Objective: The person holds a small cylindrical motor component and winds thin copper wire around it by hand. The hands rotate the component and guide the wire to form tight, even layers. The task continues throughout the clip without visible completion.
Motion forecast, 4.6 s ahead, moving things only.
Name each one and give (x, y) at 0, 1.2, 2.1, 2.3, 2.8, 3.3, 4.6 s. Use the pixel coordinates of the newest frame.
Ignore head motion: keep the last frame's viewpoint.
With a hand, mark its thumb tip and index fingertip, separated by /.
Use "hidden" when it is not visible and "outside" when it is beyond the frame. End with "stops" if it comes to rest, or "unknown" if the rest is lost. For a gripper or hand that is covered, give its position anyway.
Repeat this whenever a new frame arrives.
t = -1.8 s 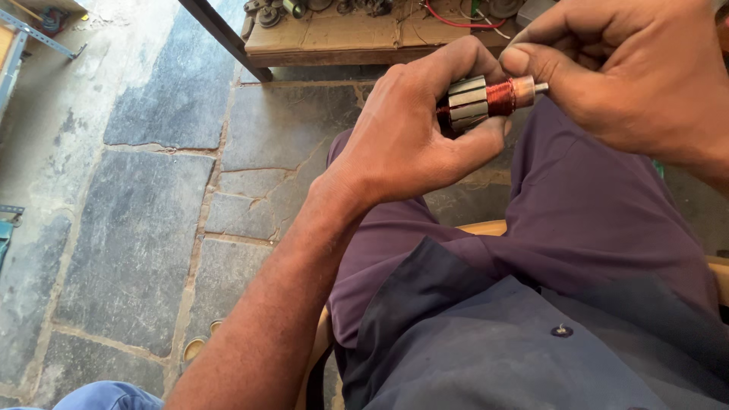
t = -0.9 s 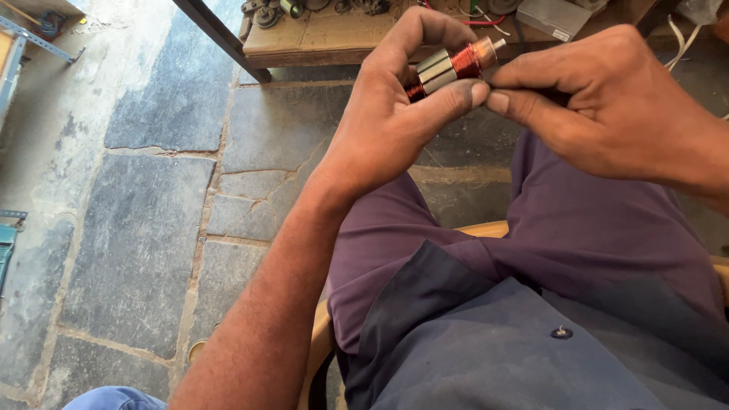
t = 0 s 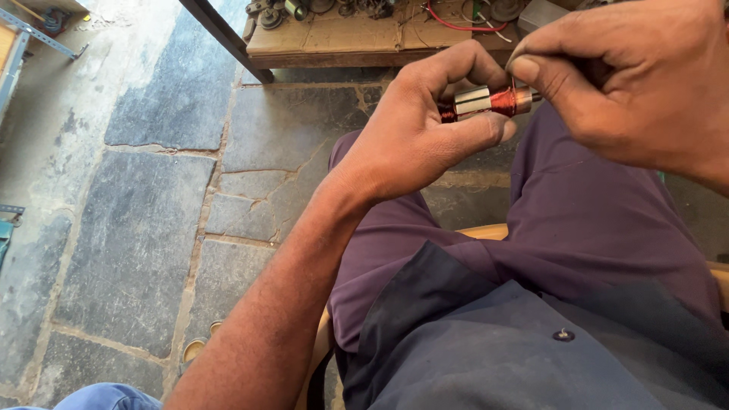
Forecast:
small motor armature with copper windings: (487, 102) (461, 46) (498, 93) (494, 81) (460, 48) (487, 65) (470, 96)
thin copper wire: (513, 80) (507, 38) (514, 60) (513, 62) (501, 33) (522, 40) (545, 52)
left hand: (511, 128)/(495, 100) (479, 42)/(474, 20) (504, 35)/(496, 79) (486, 33)/(499, 61) (430, 9)/(478, 41) (477, 16)/(502, 41) (479, 51)/(488, 94)
right hand: (520, 55)/(520, 54) (507, 75)/(507, 66) (539, 45)/(534, 45) (543, 43)/(533, 48) (525, 42)/(519, 37) (541, 31)/(530, 36) (546, 69)/(551, 44)

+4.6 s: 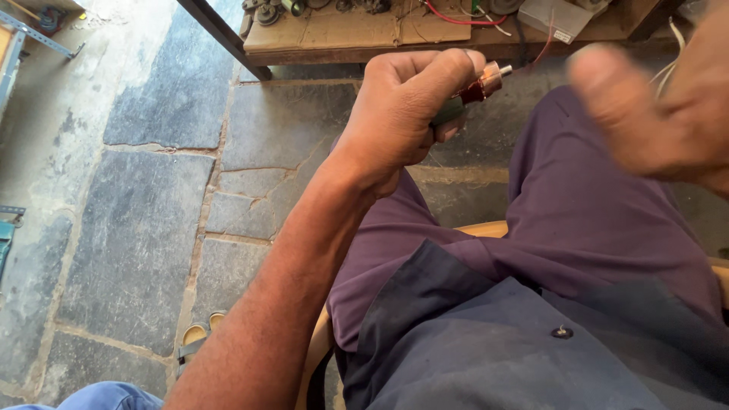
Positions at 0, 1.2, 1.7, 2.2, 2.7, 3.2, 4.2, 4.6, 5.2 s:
small motor armature with copper windings: (467, 93) (473, 75) (479, 80) (487, 93) (489, 101) (485, 105) (453, 82) (468, 86) (480, 117)
thin copper wire: (542, 48) (496, 77) (507, 63) (500, 74) (495, 84) (501, 88) (488, 61) (497, 73) (507, 95)
left hand: (476, 48)/(486, 91) (472, 21)/(475, 56) (538, 83)/(495, 67) (515, 103)/(483, 70) (506, 119)/(469, 92) (494, 127)/(485, 41) (444, 33)/(478, 71) (469, 46)/(487, 75) (505, 74)/(508, 111)
right hand: (543, 66)/(549, 40) (509, 85)/(512, 72) (519, 52)/(514, 54) (512, 54)/(508, 54) (507, 67)/(505, 61) (513, 77)/(510, 73) (505, 65)/(500, 60) (514, 78)/(511, 62) (518, 66)/(517, 56)

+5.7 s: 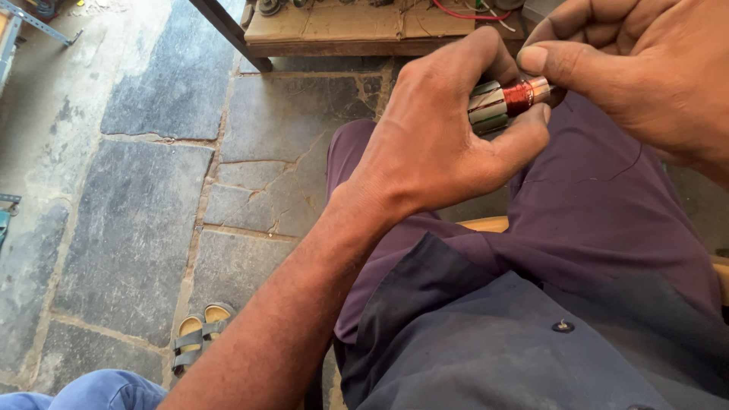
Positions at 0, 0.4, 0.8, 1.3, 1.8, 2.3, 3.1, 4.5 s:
small motor armature with copper windings: (501, 101) (499, 108) (488, 91) (460, 63) (465, 58) (491, 98) (495, 104) (493, 104)
thin copper wire: (524, 77) (518, 82) (516, 67) (498, 48) (492, 38) (518, 68) (507, 88) (501, 92)
left hand: (534, 115)/(497, 93) (529, 118)/(495, 95) (524, 95)/(496, 77) (441, 22)/(479, 39) (450, 16)/(475, 45) (501, 56)/(503, 75) (527, 113)/(483, 95) (508, 120)/(479, 97)
right hand: (532, 54)/(529, 49) (532, 57)/(528, 54) (532, 70)/(522, 70) (522, 60)/(514, 51) (536, 47)/(515, 37) (535, 48)/(527, 48) (520, 72)/(523, 72) (514, 79)/(514, 70)

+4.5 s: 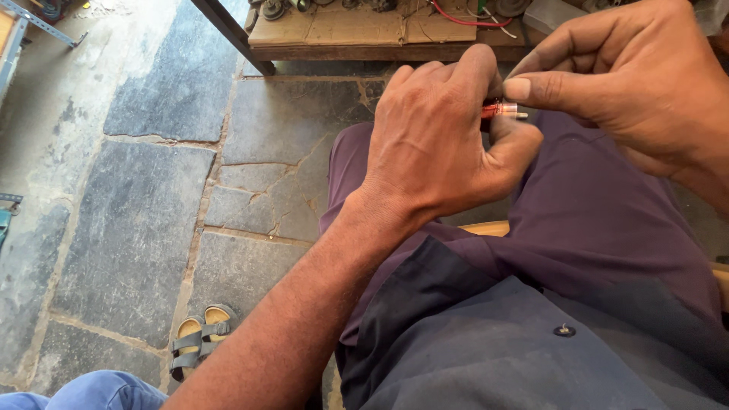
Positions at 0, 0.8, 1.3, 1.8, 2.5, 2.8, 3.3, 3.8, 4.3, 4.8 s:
small motor armature with copper windings: (496, 110) (494, 113) (479, 94) (461, 80) (495, 115) (498, 115) (494, 120) (502, 115) (488, 122) (487, 120)
thin copper wire: (502, 99) (507, 99) (503, 80) (488, 85) (513, 90) (518, 88) (517, 95) (524, 91) (499, 107) (500, 103)
left hand: (510, 127)/(481, 104) (498, 135)/(488, 59) (501, 105)/(501, 56) (458, 53)/(475, 63) (499, 83)/(497, 91) (515, 73)/(496, 93) (527, 129)/(499, 100) (533, 123)/(500, 95) (501, 136)/(478, 100) (503, 128)/(478, 104)
right hand: (516, 87)/(516, 78) (527, 83)/(528, 70) (530, 85)/(516, 84) (516, 93)/(507, 80) (525, 73)/(523, 66) (527, 69)/(526, 66) (532, 78)/(527, 75) (537, 70)/(537, 70) (510, 85)/(516, 73) (513, 78)/(518, 69)

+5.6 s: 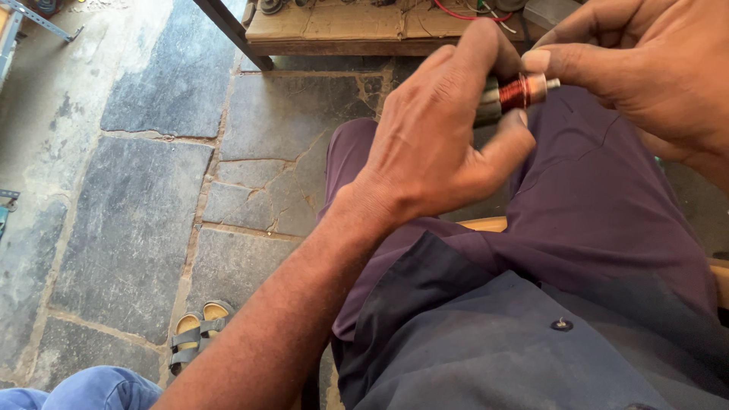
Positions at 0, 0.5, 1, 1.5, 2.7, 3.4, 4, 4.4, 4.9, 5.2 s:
small motor armature with copper windings: (505, 96) (467, 56) (472, 88) (486, 104) (494, 131) (489, 136) (474, 108) (478, 101) (485, 51) (485, 53)
thin copper wire: (523, 75) (498, 74) (505, 78) (511, 87) hidden hidden hidden (506, 88) (523, 49) (520, 51)
left hand: (518, 119)/(504, 71) (482, 55)/(476, 41) (505, 85)/(497, 79) (512, 112)/(486, 86) (498, 144)/(477, 109) (501, 139)/(475, 118) (497, 93)/(483, 84) (471, 62)/(493, 65) (514, 56)/(499, 12) (520, 68)/(510, 23)
right hand: (535, 55)/(532, 50) (511, 90)/(510, 76) (521, 78)/(515, 69) (522, 73)/(524, 69) (506, 122)/(512, 124) (507, 131)/(505, 130) (519, 99)/(505, 91) (522, 89)/(504, 82) (544, 55)/(524, 41) (539, 49)/(521, 37)

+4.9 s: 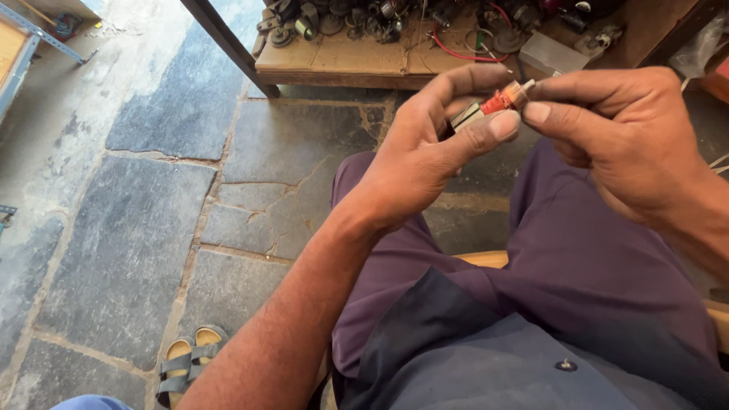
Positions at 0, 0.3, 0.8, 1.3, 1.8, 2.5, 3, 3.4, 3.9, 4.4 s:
small motor armature with copper windings: (484, 109) (485, 112) (471, 109) (494, 138) (482, 144) (480, 147) (480, 147) (481, 146) (481, 152) (472, 155)
thin copper wire: (519, 106) (516, 109) (504, 119) (519, 116) (505, 130) (503, 130) (504, 132) (504, 131) (503, 137) hidden
left hand: (511, 120)/(498, 75) (516, 130)/(508, 86) (497, 126)/(474, 95) (519, 153)/(497, 126) (506, 154)/(489, 126) (506, 159)/(487, 140) (505, 158)/(490, 136) (504, 155)/(489, 135) (506, 157)/(488, 143) (505, 149)/(483, 144)
right hand: (538, 113)/(520, 99) (533, 109)/(517, 97) (523, 132)/(519, 125) (532, 112)/(535, 103) (513, 125)/(524, 117) (517, 120)/(517, 115) (519, 119)/(517, 113) (520, 114)/(521, 107) (517, 120)/(517, 115) (517, 124)/(513, 116)

